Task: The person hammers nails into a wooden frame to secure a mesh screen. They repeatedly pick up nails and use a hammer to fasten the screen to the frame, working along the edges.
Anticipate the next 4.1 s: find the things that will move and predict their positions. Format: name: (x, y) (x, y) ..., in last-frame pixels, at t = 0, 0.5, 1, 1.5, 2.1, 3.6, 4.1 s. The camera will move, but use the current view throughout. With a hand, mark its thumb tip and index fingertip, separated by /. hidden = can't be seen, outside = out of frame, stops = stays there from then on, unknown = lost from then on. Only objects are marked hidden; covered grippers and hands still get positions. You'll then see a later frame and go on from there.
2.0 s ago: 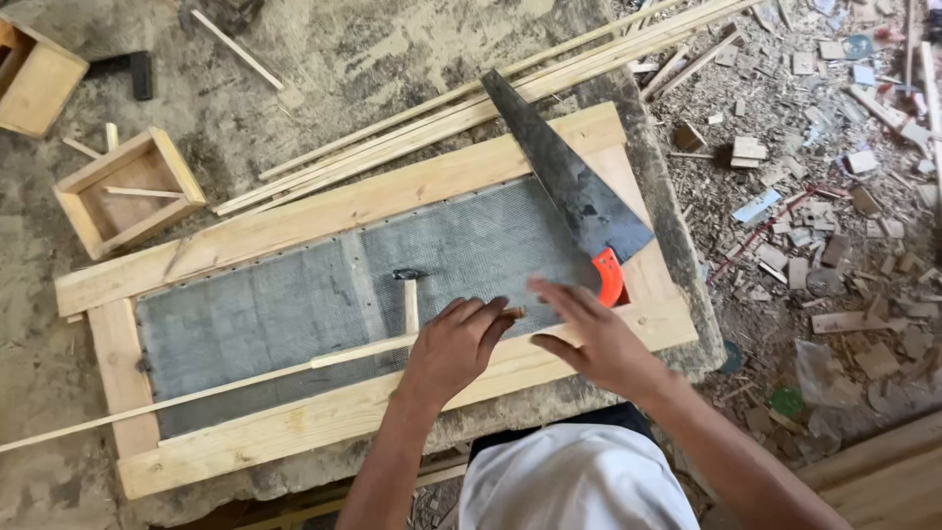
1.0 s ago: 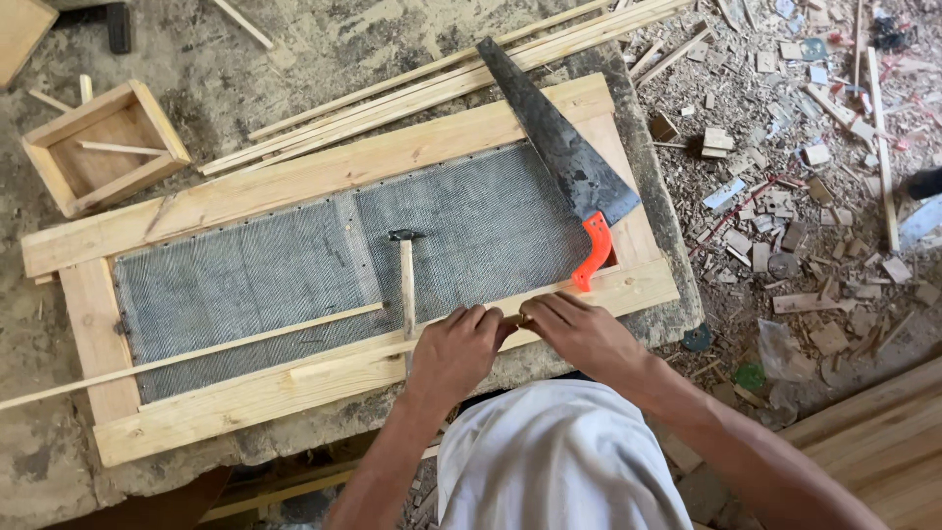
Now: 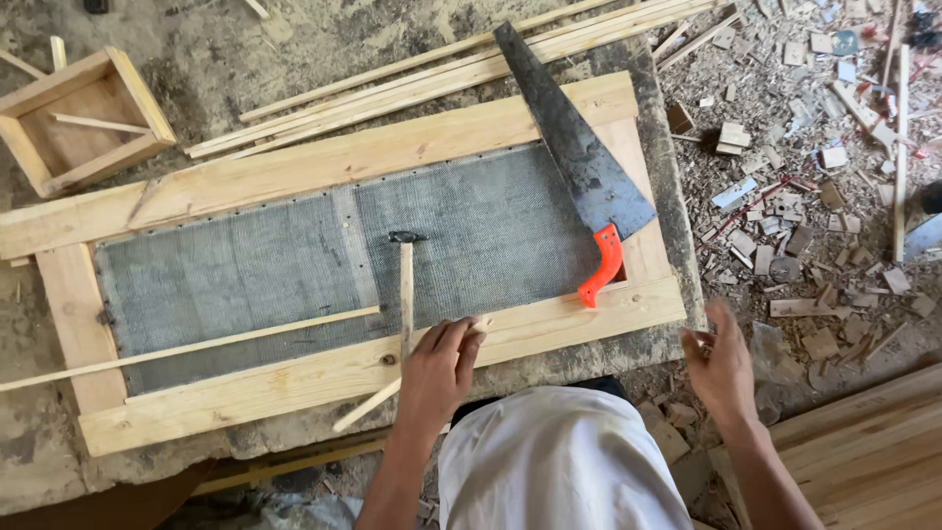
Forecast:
hand saw with orange handle: (580, 159) (580, 159) (580, 159) (580, 159) (580, 159) (577, 154) (552, 123)
short thin wooden strip: (408, 378) (432, 367) (422, 387) (413, 405) (417, 430) (445, 336) (382, 364)
left hand: (482, 335)/(475, 321) (520, 347)/(514, 340) (519, 364)/(509, 353) (503, 378)/(498, 374) (506, 379)/(502, 369) (445, 327)/(449, 333) (412, 358)/(378, 360)
right hand: (686, 328)/(715, 298) (534, 323)/(547, 350) (529, 358)/(529, 353) (528, 370)/(544, 369) (520, 368)/(534, 373) (591, 266)/(633, 252) (535, 203)/(559, 195)

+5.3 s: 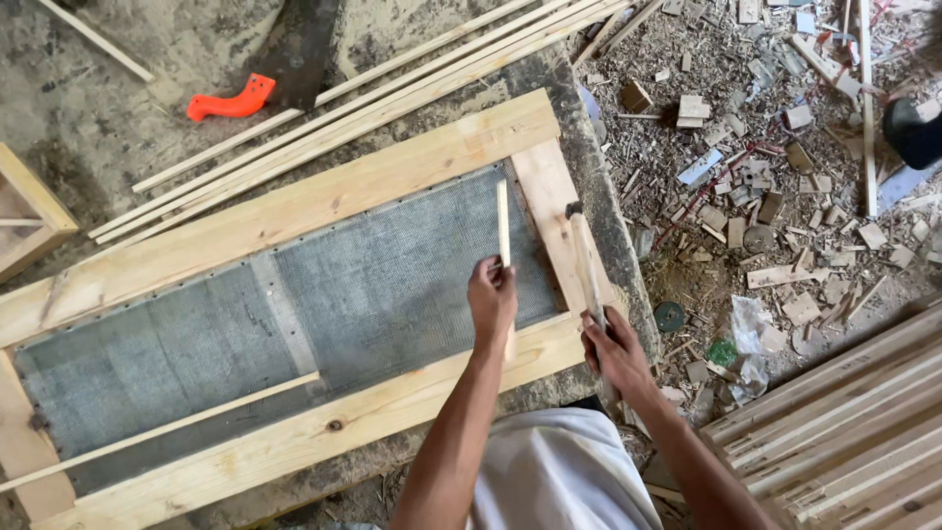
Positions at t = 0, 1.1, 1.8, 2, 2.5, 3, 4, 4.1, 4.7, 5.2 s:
hammer with wooden handle: (589, 269) (608, 300) (632, 293) (627, 295) (625, 301) (582, 271) (549, 195) (562, 185) (552, 207) (568, 251)
short thin wooden strip: (506, 265) (535, 234) (508, 245) (520, 240) (535, 231) (537, 227) (538, 224) (538, 223) (538, 226) (538, 233)
left hand: (513, 268)/(501, 258) (561, 256)/(536, 248) (514, 283)/(502, 276) (541, 273)/(521, 268) (557, 265)/(542, 263) (568, 271)/(552, 274) (567, 274)/(554, 276) (568, 274)/(555, 276) (567, 279)/(556, 278) (577, 313)/(559, 290)
right hand: (590, 321)/(583, 323) (604, 361)/(606, 354) (618, 354)/(620, 349) (611, 354)/(614, 349) (617, 362)/(620, 354) (600, 333)/(604, 302) (570, 257)/(573, 224) (581, 252)/(585, 219) (575, 265)/(576, 232) (598, 304)/(590, 271)

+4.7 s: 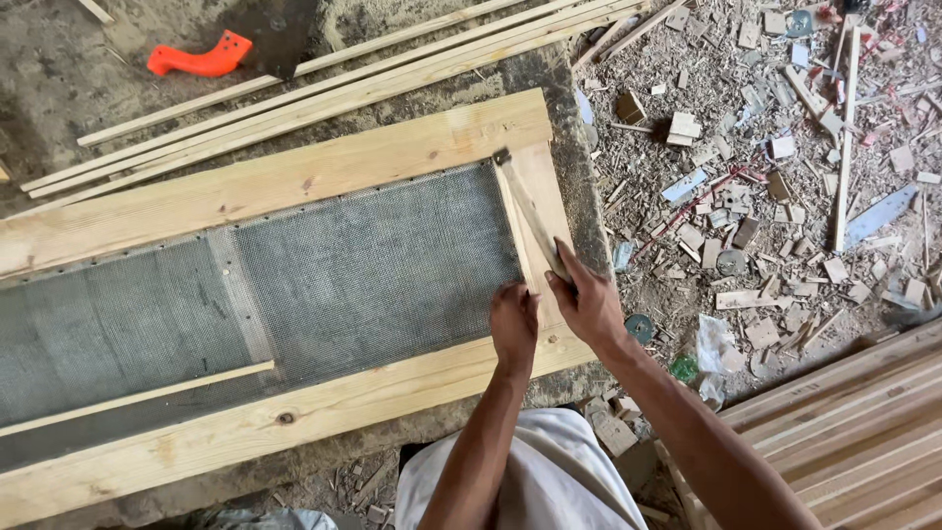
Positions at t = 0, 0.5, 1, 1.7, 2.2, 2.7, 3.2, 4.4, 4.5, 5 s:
hammer with wooden handle: (533, 218) (544, 266) (557, 273) (604, 342) (586, 286) (552, 266) (574, 266) (600, 272) (605, 270) (584, 258)
left hand: (540, 292)/(529, 290) (546, 328)/(531, 304) (555, 334)/(534, 303) (530, 305)/(526, 306) (531, 296)/(520, 300) (537, 293)/(527, 299) (533, 297)/(523, 299) (547, 357)/(496, 319) (542, 352)/(504, 322) (539, 304)/(530, 300)
right hand: (549, 281)/(554, 247) (568, 324)/(565, 289) (573, 339)/(575, 299) (604, 401)/(616, 372) (599, 345)/(610, 307) (584, 317)/(575, 288) (592, 328)/(598, 298) (611, 329)/(620, 299) (630, 323)/(629, 302) (636, 270)/(605, 244)

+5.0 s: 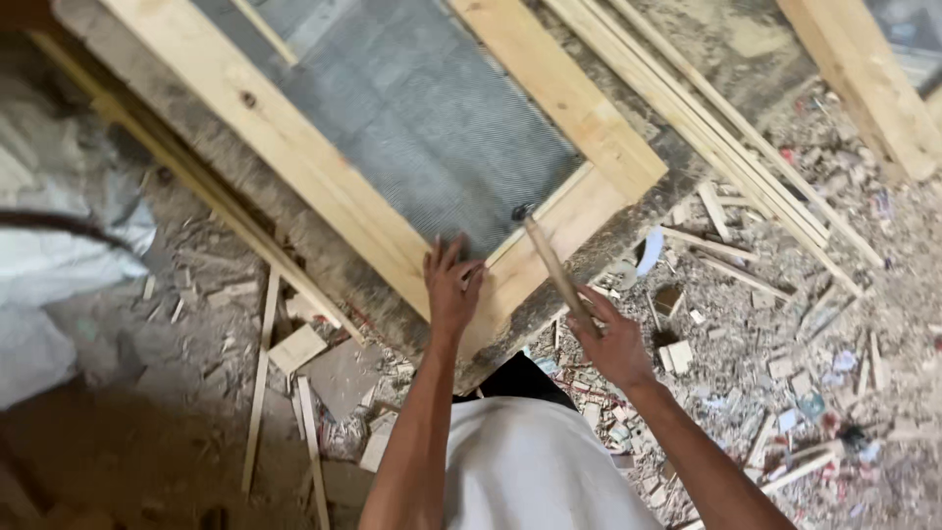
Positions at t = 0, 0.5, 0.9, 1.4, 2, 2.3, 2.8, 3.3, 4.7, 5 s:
hammer with wooden handle: (555, 269) (540, 242) (562, 223) (623, 166) (615, 209) (618, 182) (655, 176) (623, 199) (569, 238) (571, 242)
short thin wooden strip: (536, 216) (531, 219) (534, 218) (535, 217) (536, 220) (529, 223) (523, 194) (389, 228) (405, 226) (405, 225)
left hand: (485, 270)/(484, 262) (487, 270)/(482, 264) (493, 264)/(480, 261) (528, 251)/(501, 244) (515, 249)/(502, 248) (513, 245)/(502, 246) (498, 232)/(487, 230) (458, 260)/(416, 278) (471, 263)/(421, 288) (471, 262)/(422, 289)
right hand: (571, 318)/(577, 282) (559, 292)/(559, 254) (598, 259)/(586, 227) (679, 209)/(656, 174) (666, 249)/(648, 215) (663, 229)/(649, 192) (700, 225)/(691, 194) (668, 239)/(660, 228) (635, 270)/(603, 235) (637, 272)/(596, 239)

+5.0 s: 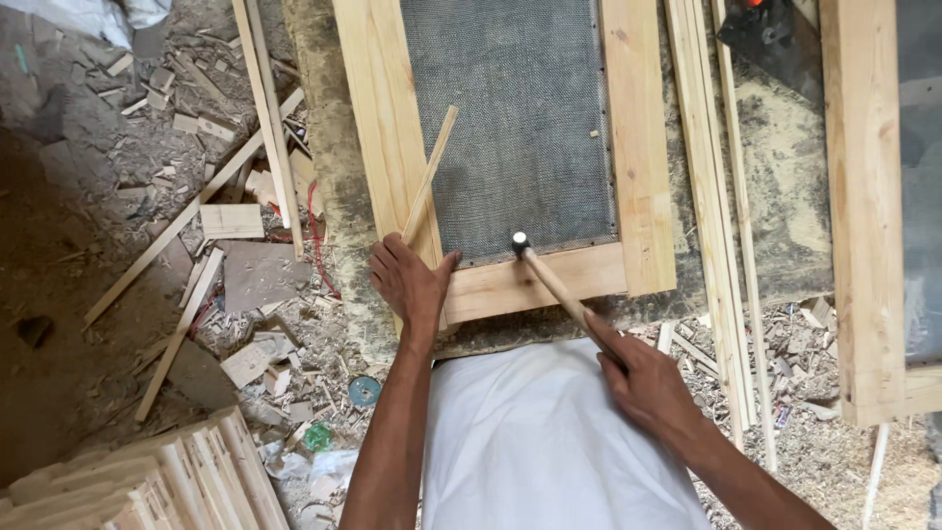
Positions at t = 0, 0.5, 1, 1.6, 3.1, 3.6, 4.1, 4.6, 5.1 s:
hammer with wooden handle: (565, 297) (555, 294) (565, 297) (573, 279) (593, 292) (563, 296) (553, 306) (546, 308) (541, 303)
right hand: (605, 361)/(589, 310) (600, 356)/(585, 315) (607, 362)/(594, 318) (603, 361)/(608, 312) (613, 369)/(625, 324) (595, 368)/(591, 321) (581, 373)/(577, 329) (580, 371)/(571, 327) (579, 371)/(568, 325)

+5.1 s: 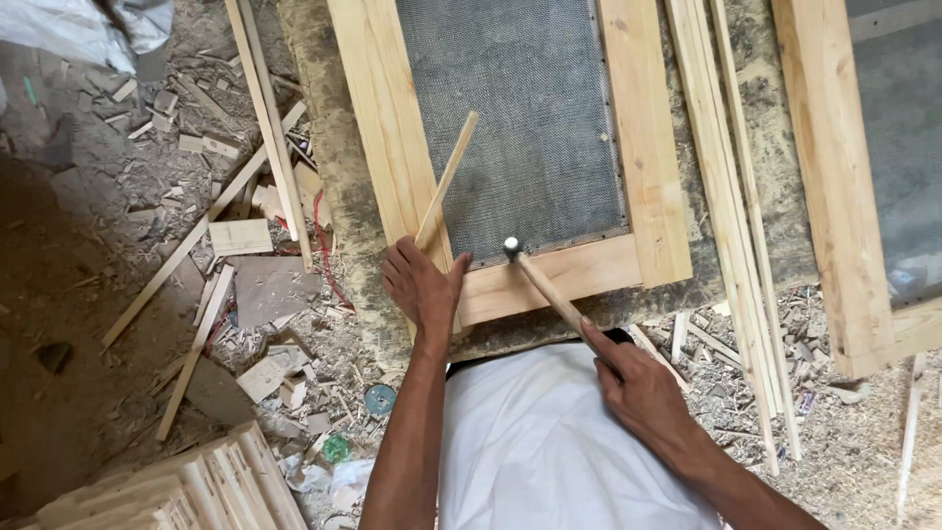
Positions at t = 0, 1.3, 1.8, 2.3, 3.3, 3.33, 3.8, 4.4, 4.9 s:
hammer with wooden handle: (556, 300) (591, 289) (608, 282) (610, 290) (595, 285) (601, 279) (592, 287) (597, 282) (579, 285)
right hand: (599, 367)/(585, 320) (617, 368)/(623, 320) (627, 363)/(639, 316) (627, 365)/(640, 320) (620, 362)/(633, 316) (622, 361)/(635, 317) (620, 361)/(630, 317) (623, 358)/(634, 316) (613, 359)/(615, 315)

